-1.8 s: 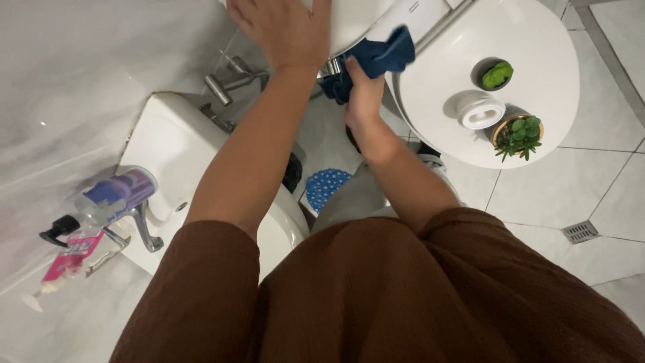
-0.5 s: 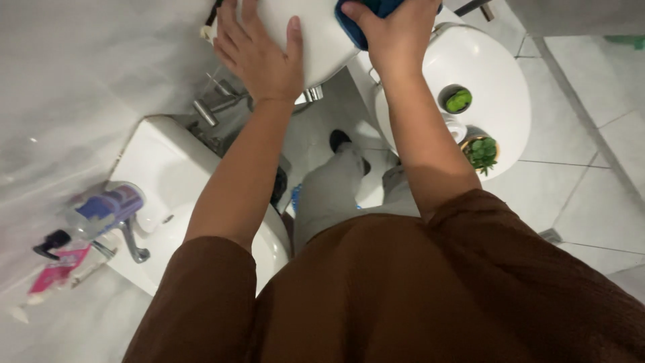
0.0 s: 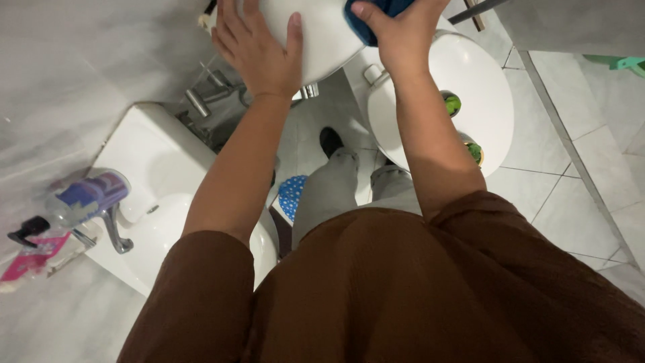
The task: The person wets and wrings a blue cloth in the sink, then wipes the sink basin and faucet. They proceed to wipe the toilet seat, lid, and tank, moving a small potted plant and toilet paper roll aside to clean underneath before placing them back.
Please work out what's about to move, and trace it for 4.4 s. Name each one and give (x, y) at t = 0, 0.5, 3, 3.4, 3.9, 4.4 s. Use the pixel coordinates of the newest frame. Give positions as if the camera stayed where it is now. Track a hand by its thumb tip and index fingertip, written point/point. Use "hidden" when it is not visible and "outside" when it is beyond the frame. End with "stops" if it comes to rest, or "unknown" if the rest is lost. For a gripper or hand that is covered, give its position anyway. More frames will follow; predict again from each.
dark blue cloth: (369, 18) hidden hidden outside outside (407, 57)
left hand: (298, 15)/outside (299, 19)/outside (293, 4)/outside (288, 6)/outside (291, 7)/outside (297, 16)/outside

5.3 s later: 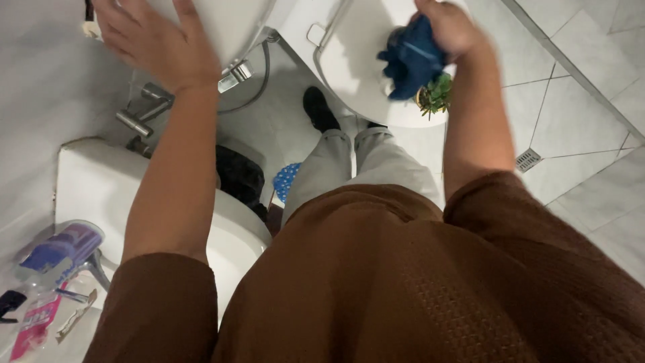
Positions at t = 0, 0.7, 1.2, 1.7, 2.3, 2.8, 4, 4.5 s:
dark blue cloth: (413, 58) (449, 24) (449, 15) (438, 140) (393, 283) (378, 322) outside outside
light green succulent in gray pot: hidden (395, 42) (396, 27) (472, 96) (382, 281) (265, 357) outside outside
left hand: outside outside outside outside (358, 245)/(342, 201) (309, 329)/(237, 290) outside outside
right hand: (423, 1)/(417, 24) (412, 48)/(385, 24) (412, 29)/(400, 9) (428, 121)/(479, 44) (358, 283)/(363, 211) (399, 317)/(383, 299) outside outside

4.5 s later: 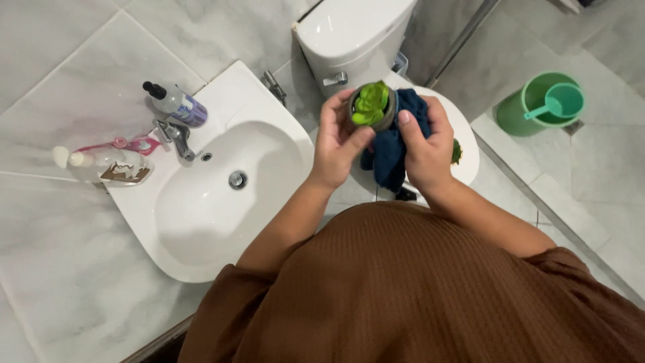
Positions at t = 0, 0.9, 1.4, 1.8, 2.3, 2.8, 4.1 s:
dark blue cloth: (393, 143) (502, 66) (520, 42) (504, 36) (438, 44) (501, 44) (579, 191)
light green succulent in gray pot: (372, 107) (443, 64) (444, 54) (459, 34) (418, 20) (348, 37) (328, 19)
left hand: (376, 132)/(353, 89) (484, 55)/(470, 7) (504, 54)/outside (494, 16)/outside (444, 1)/outside (369, 21)/outside (437, 144)/(445, 127)
right hand: (397, 112)/(401, 102) (510, 7)/(501, 8) (518, 0)/outside outside outside/(443, 7) (524, 6)/(512, 26) (608, 165)/(580, 184)

